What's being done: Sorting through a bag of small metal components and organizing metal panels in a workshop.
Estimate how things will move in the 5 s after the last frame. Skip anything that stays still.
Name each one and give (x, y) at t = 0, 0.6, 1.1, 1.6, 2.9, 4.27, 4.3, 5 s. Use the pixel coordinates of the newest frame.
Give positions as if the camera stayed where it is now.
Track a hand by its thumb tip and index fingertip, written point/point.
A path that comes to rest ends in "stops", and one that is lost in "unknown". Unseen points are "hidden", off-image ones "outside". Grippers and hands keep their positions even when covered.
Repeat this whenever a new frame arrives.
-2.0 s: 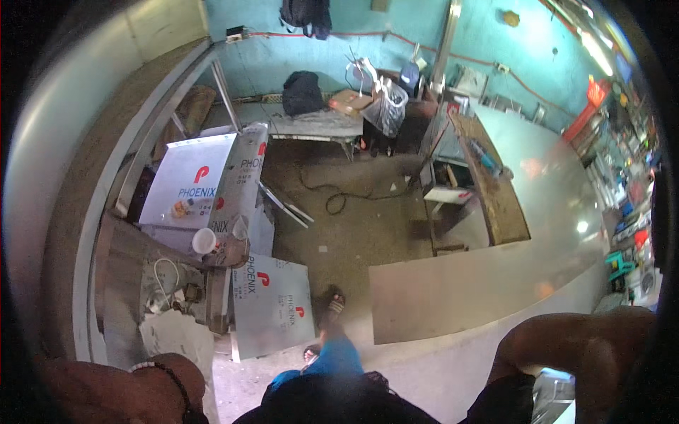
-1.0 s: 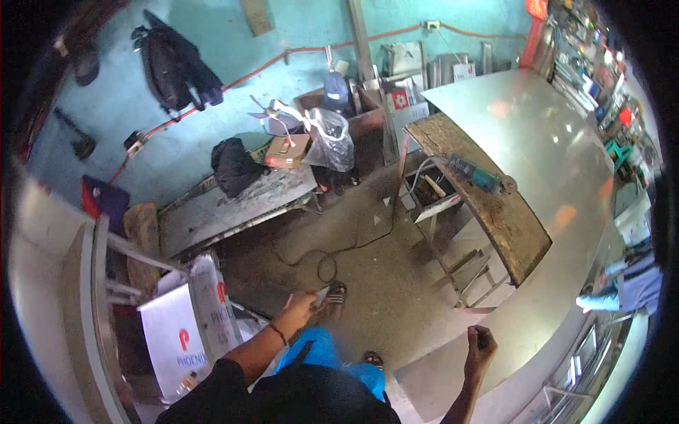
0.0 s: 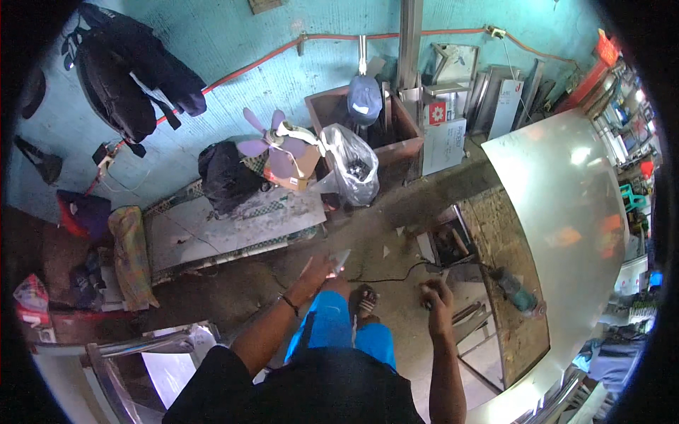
clear plastic bag with dark pieces: (349, 166) (349, 166) (343, 167) (332, 163) (350, 165) (365, 210) (370, 217) (345, 411)
small triangular metal piece: (339, 261) hidden hidden (316, 128) hidden hidden hidden hidden
left hand: (336, 260)/(338, 257) (342, 174)/(342, 172) (335, 157)/(335, 157) (320, 128)/(319, 128) (321, 137)/(321, 139) (362, 161)/(364, 164) (366, 166)/(368, 169) (360, 407)/(357, 406)
right hand: (427, 288)/(424, 285) (364, 168)/(367, 167) (353, 175)/(362, 175) (344, 158)/(357, 165) (364, 160)/(378, 160) (380, 256)/(371, 257) (381, 263)/(373, 263) outside/(327, 419)

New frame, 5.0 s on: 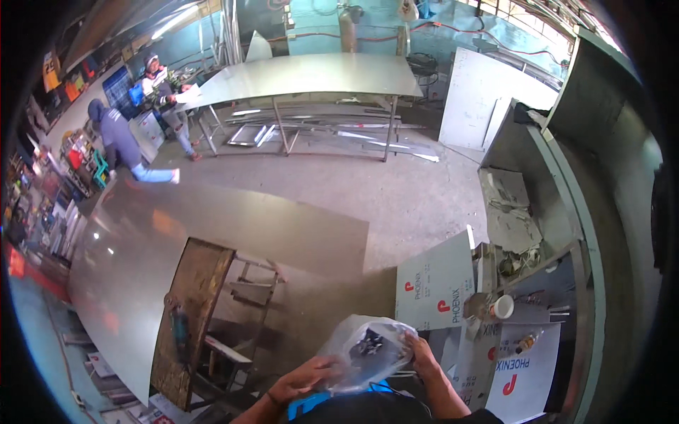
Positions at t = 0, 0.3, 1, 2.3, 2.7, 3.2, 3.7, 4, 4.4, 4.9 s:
clear plastic bag with dark pieces: (367, 352) (424, 302) (428, 201) (372, 147) (359, 157) (299, 146) (235, 152) (210, 162) (181, 163) (157, 166)
small triangular metal piece: hidden hidden (395, 198) hidden hidden hidden (205, 167) (182, 166) (157, 166) (140, 163)
left hand: (338, 373)/(343, 369) (398, 290)/(405, 288) (394, 207)/(395, 199) (336, 154)/(338, 155) (322, 168)/(325, 170) (271, 162)/(274, 162) (201, 167)/(204, 167) (179, 172)/(182, 171) (155, 168)/(157, 168) (138, 165)/(140, 165)
right hand: (407, 333)/(397, 336) (463, 284)/(453, 287) (466, 171)/(459, 180) (391, 131)/(390, 135) (355, 127)/(351, 129) (303, 121)/(299, 126) (238, 138)/(237, 142) (211, 145)/(211, 149) (191, 145)/(190, 150) (175, 148)/(176, 151)

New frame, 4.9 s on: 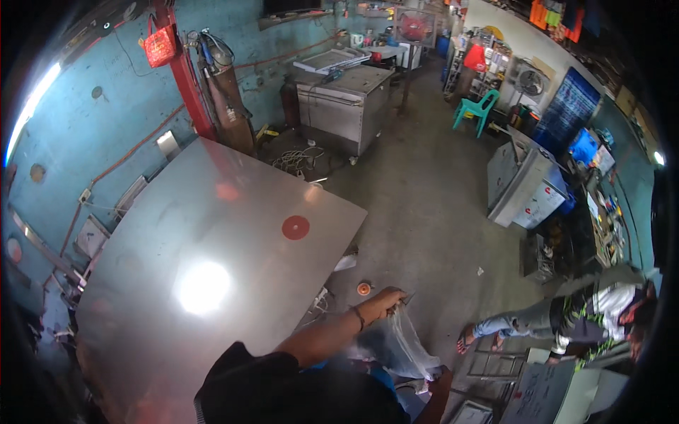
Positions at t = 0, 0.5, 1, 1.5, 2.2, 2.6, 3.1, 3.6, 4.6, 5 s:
clear plastic bag with dark pieces: (395, 344) (444, 280) (435, 191) (356, 140) (306, 101) (285, 94) (279, 94) (292, 101) (308, 135) (323, 152)
small triangular metal piece: (407, 300) (448, 232) (424, 159) (353, 111) (282, 84) (271, 87) (264, 82) (272, 97) (305, 150) (327, 170)
left hand: (405, 295)/(402, 302) (445, 229)/(440, 234) (420, 159)/(421, 162) (360, 119)/(355, 115) (286, 81)/(281, 85) (275, 87)/(270, 90) (266, 80)/(260, 89) (273, 94)/(274, 99) (305, 146)/(305, 155) (330, 168)/(326, 174)
right hand: (440, 371)/(436, 368) (473, 298)/(470, 297) (444, 172)/(445, 173) (366, 126)/(366, 128) (294, 88)/(293, 91) (267, 83)/(266, 85) (266, 87)/(262, 87) (284, 92)/(282, 99) (301, 125)/(299, 128) (317, 140)/(320, 138)

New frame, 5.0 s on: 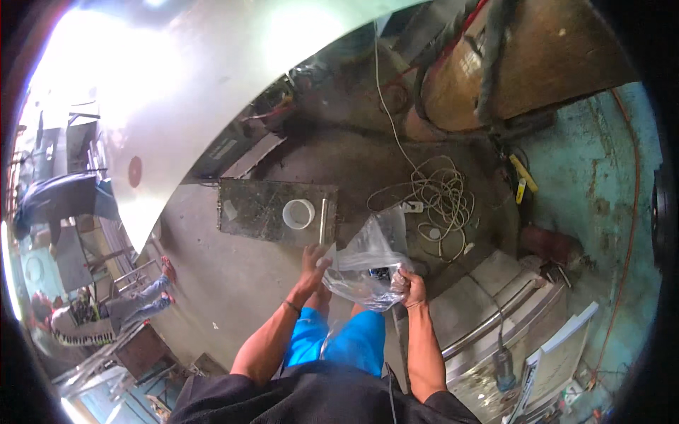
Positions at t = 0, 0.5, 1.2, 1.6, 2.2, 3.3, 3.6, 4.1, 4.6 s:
clear plastic bag with dark pieces: (369, 265) (354, 242) (365, 226) (362, 228) (364, 244) (356, 248) (364, 250) (417, 282) (478, 289)
small triangular metal piece: (330, 253) (341, 267) hidden hidden hidden (345, 253) (357, 245) (402, 216) (510, 223)
left hand: (327, 260)/(324, 247) (338, 268)/(337, 260) (348, 259)/(350, 249) (352, 252)/(352, 241) (350, 256)/(349, 250) (342, 256)/(342, 247) (343, 251)/(344, 240) (401, 220)/(412, 229) (506, 226)/(503, 213)
right hand: (402, 267)/(405, 276) (383, 253)/(378, 252) (383, 238)/(390, 234) (386, 240)/(383, 236) (394, 248)/(389, 247) (374, 247)/(376, 247) (388, 261)/(388, 257) (468, 288)/(466, 284) (494, 271)/(488, 243)

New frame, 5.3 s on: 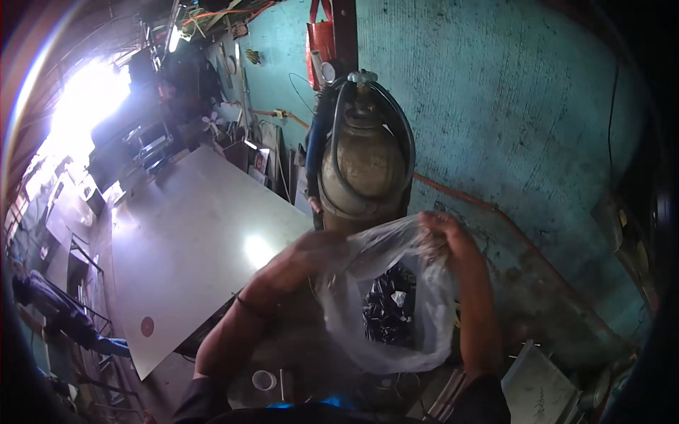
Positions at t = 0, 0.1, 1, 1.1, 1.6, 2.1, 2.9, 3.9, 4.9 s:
clear plastic bag with dark pieces: (387, 299) (400, 286) (387, 188) (365, 184) (382, 188) (385, 185) (384, 186) (357, 167) (382, 188)
small triangular metal piece: hidden hidden (339, 68) (311, 70) (350, 98) (323, 84) hidden hidden hidden
left hand: (333, 268)/(345, 249) (339, 243)/(349, 231) (331, 66)/(336, 65) (318, 70)/(321, 66) (348, 101)/(348, 100) (325, 85)/(321, 86) (329, 112)/(330, 100) (328, 57)/(323, 56) (336, 78)/(337, 83)
right hand: (423, 215)/(420, 224) (436, 207)/(435, 214) (395, 52)/(392, 63) (377, 53)/(375, 63) (376, 42)/(380, 49) (395, 72)/(403, 76) (417, 104)/(416, 105) (378, 56)/(384, 62) (377, 80)/(370, 80)

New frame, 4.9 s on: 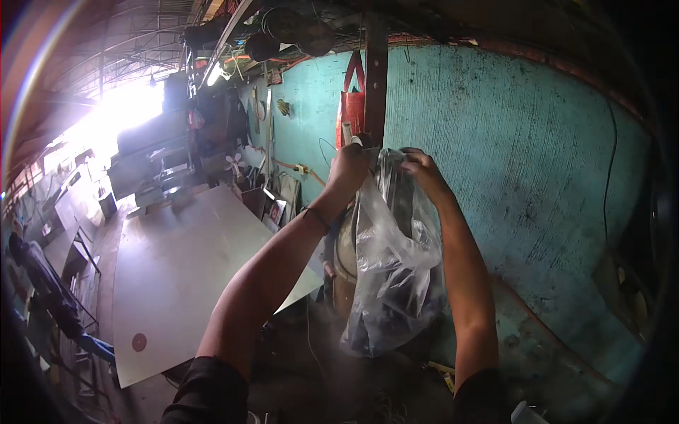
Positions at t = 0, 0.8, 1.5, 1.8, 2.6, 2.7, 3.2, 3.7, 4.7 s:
clear plastic bag with dark pieces: (395, 260) (392, 266) (377, 282) (350, 373) outside outside outside outside outside
small triangular metal piece: hidden hidden (338, 227) (320, 352) outside outside outside outside outside
left hand: (365, 152)/(365, 156) (380, 170)/(385, 175) (329, 221)/(339, 224) (312, 363)/(311, 350) outside outside outside outside outside
right hand: (402, 158)/(395, 156) (407, 167)/(403, 173) (426, 247)/(441, 231) (378, 372)/(380, 369) outside outside outside outside outside

